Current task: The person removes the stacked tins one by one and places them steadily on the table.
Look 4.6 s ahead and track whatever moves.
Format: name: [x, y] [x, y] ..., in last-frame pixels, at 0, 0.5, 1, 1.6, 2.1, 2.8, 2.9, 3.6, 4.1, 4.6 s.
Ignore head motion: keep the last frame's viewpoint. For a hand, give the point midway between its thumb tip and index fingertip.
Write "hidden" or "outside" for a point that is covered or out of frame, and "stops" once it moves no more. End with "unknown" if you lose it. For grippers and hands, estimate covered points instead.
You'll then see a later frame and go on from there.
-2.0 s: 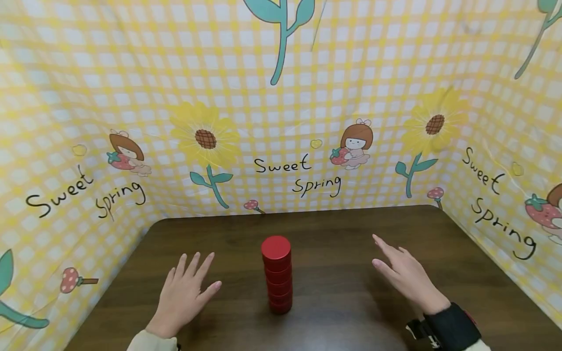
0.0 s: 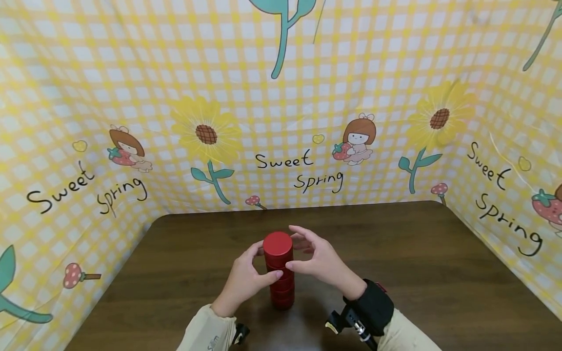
round red tin: [278, 249] [278, 249] [278, 249] [278, 248] [284, 245] [303, 240] [308, 241] [331, 248] [356, 249] [358, 256]
right hand: [279, 243] [274, 244] [272, 244] [272, 245] [277, 242] [296, 238] [299, 239] [323, 245] [347, 246] [350, 254]

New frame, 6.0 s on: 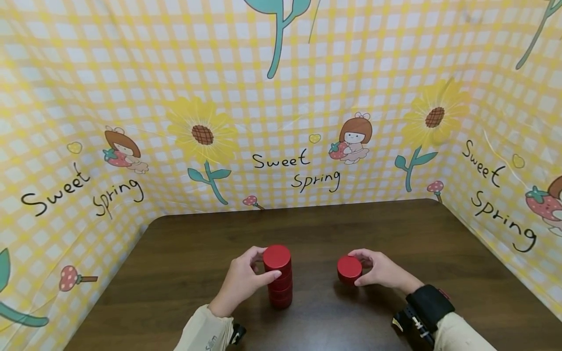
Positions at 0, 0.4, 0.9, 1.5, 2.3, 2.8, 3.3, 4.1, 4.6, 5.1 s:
round red tin: [350, 270] [348, 275] [347, 281] [346, 283] [349, 284] [346, 287] stops
right hand: [341, 267] [340, 272] [339, 279] [338, 281] [340, 282] [342, 282] [342, 264] [317, 247] [294, 247] [275, 250]

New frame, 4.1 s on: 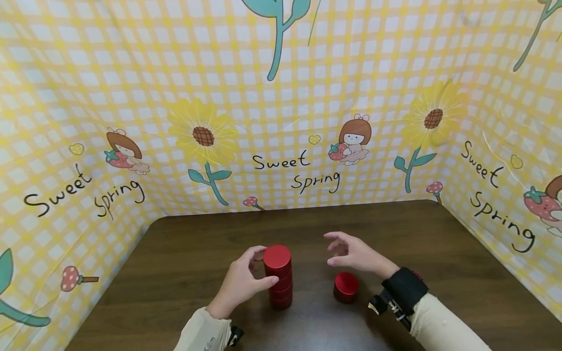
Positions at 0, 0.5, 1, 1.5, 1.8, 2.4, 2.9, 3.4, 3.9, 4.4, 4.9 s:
round red tin: [278, 261] [278, 261] [278, 261] [277, 261] [277, 260] [277, 261] [281, 258] [291, 255] [307, 254] [327, 254] [351, 252]
right hand: [316, 248] [294, 247] [275, 250] [269, 252] [267, 253] [266, 256] [272, 253] [281, 251] [297, 250] [316, 250] [340, 250]

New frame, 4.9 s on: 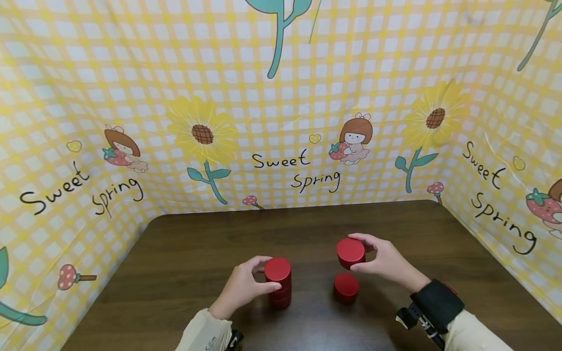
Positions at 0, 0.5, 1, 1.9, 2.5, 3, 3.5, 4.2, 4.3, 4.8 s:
round red tin: [350, 253] [373, 256] [379, 262] [379, 269] [380, 272] [380, 277] [379, 281] stops
right hand: [340, 250] [360, 254] [366, 259] [367, 266] [368, 270] [367, 275] [366, 280] stops

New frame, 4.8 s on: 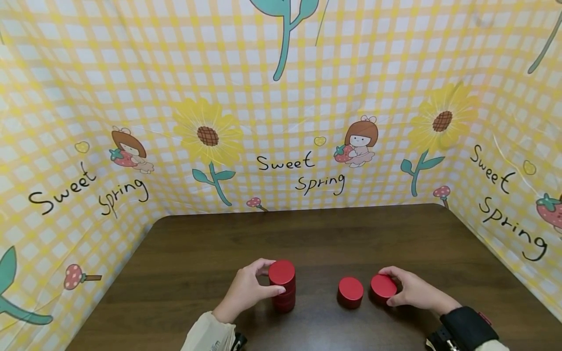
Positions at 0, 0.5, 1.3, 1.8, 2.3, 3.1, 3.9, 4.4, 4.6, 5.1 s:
right hand: [370, 286] [373, 288] [370, 288] [371, 279] [361, 260] [313, 264] [287, 268] [277, 271] stops

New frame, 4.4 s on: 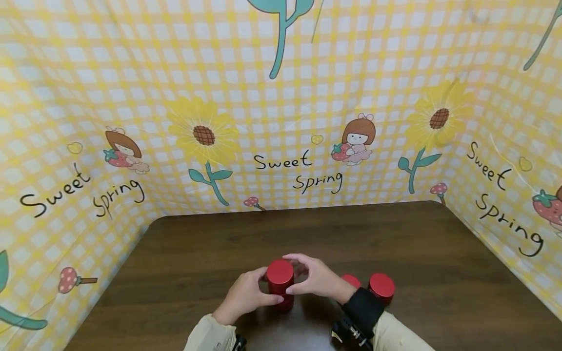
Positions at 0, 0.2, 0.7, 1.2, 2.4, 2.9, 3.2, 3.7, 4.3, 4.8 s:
round red tin: [280, 275] [280, 276] [281, 276] [282, 275] [317, 268] [335, 266] [342, 264] [358, 265] [392, 263] [411, 263]
right hand: [275, 270] [273, 271] [273, 273] [274, 271] [309, 266] [326, 264] [334, 262] [348, 263] [381, 261] [400, 261]

